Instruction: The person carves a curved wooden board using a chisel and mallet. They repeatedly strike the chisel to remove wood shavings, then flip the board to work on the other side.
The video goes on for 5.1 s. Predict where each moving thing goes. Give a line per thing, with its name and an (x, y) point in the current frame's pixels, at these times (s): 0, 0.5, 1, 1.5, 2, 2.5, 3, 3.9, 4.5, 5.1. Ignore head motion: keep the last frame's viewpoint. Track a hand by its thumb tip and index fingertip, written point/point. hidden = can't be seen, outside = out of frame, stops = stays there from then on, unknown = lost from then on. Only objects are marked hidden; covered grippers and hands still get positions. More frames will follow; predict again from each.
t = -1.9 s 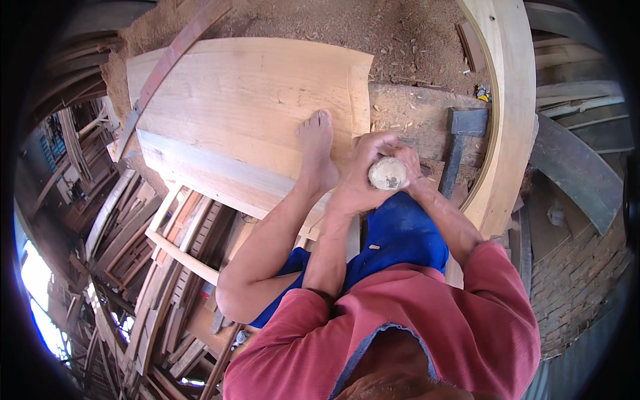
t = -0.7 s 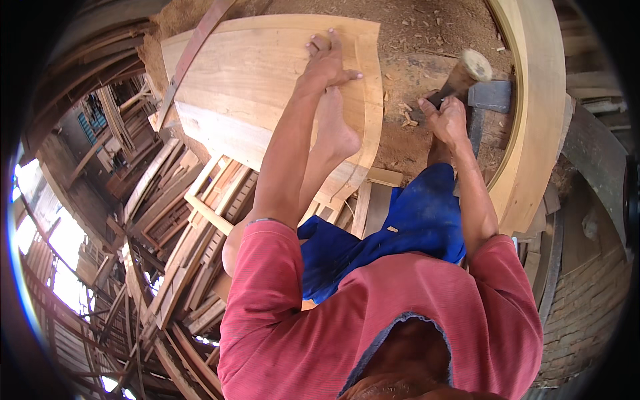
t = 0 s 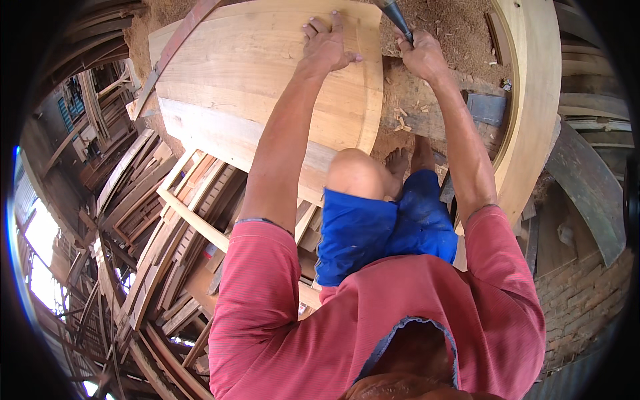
wood-handled chisel: (396, 18) (427, 34) (379, 112) (363, 194) (378, 152) (390, 168) (356, 190) (370, 180) (372, 175) (380, 176)
left hand: (361, 55)/(337, 9) (355, 46)/(340, 16) (353, 38)/(340, 13) (353, 27)/(341, 4) (342, 9)/outside (344, 3)/outside outside outside outside outside
right hand: (405, 39)/(405, 37) (391, 41)/(388, 35) (384, 86)/(368, 75) (368, 185)/(363, 177) (375, 167)/(379, 168) (373, 178)/(379, 179) (332, 190)/(338, 185) (342, 187)/(347, 175) (347, 177)/(349, 171) (359, 174)/(359, 172)

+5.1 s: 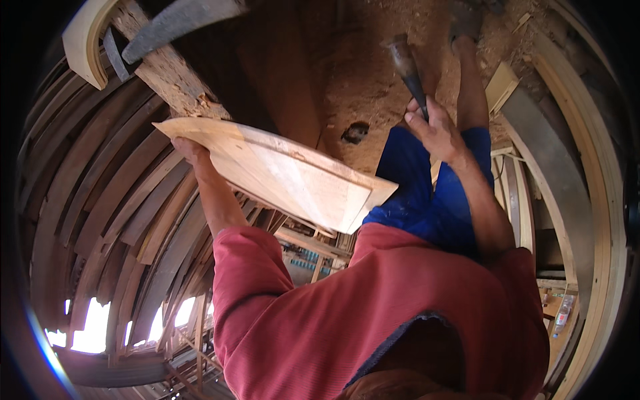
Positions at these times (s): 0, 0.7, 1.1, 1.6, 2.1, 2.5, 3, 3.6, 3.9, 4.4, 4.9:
wood-handled chisel: (412, 80) outside outside outside outside outside outside outside hidden hidden hidden
large curved wooden board: (280, 172) (280, 172) (280, 172) (280, 172) (275, 179) (289, 170) (289, 164) (300, 162) (304, 165) (302, 167) (298, 171)
left hand: (181, 126)/(185, 120) (189, 125)/(182, 128) (192, 118)/(184, 124) (228, 135)/(211, 135) (361, 216)/(379, 214) (371, 214)/(374, 201) (363, 220)/(371, 205) (372, 213)/(378, 199) (372, 214)/(377, 201) (370, 212)/(375, 199) (368, 207)/(372, 192)
right hand: (408, 113)/(412, 110) (395, 27)/(403, 10) (333, 132)/(340, 116) (323, 104)/(332, 85) (203, 113)/(179, 106) (222, 72)/(209, 47) (248, 80)/(276, 51) (309, 30)/(348, 3) (320, 36)/(362, 10) (378, 63)/(414, 46) (401, 73)/(425, 45)

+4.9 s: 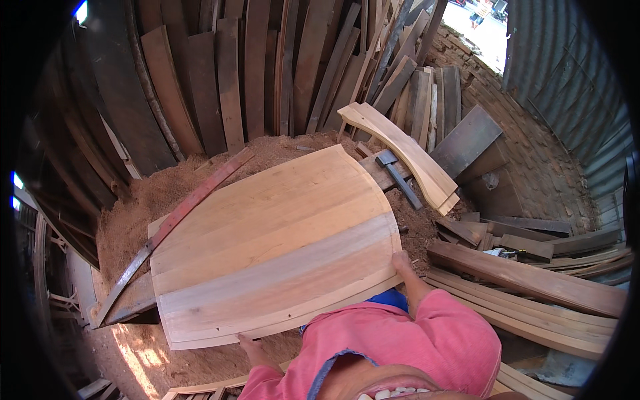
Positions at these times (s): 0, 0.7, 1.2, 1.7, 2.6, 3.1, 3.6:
large curved wooden board: (278, 248) (273, 248) (279, 247) (278, 262) (296, 266) (288, 278) (299, 293)
left hand: (233, 332)/(241, 328) (249, 324)/(255, 319) (241, 330)/(246, 326) (248, 335)/(249, 333) (242, 355)/(247, 348) (237, 355)/(238, 351) (269, 377)/(266, 374)
right hand: (395, 253)/(402, 255) (402, 254)/(407, 255) (398, 246)/(405, 244) (398, 227)/(406, 232) (426, 235)/(432, 243) (428, 234)/(438, 240) (443, 224)/(449, 233)

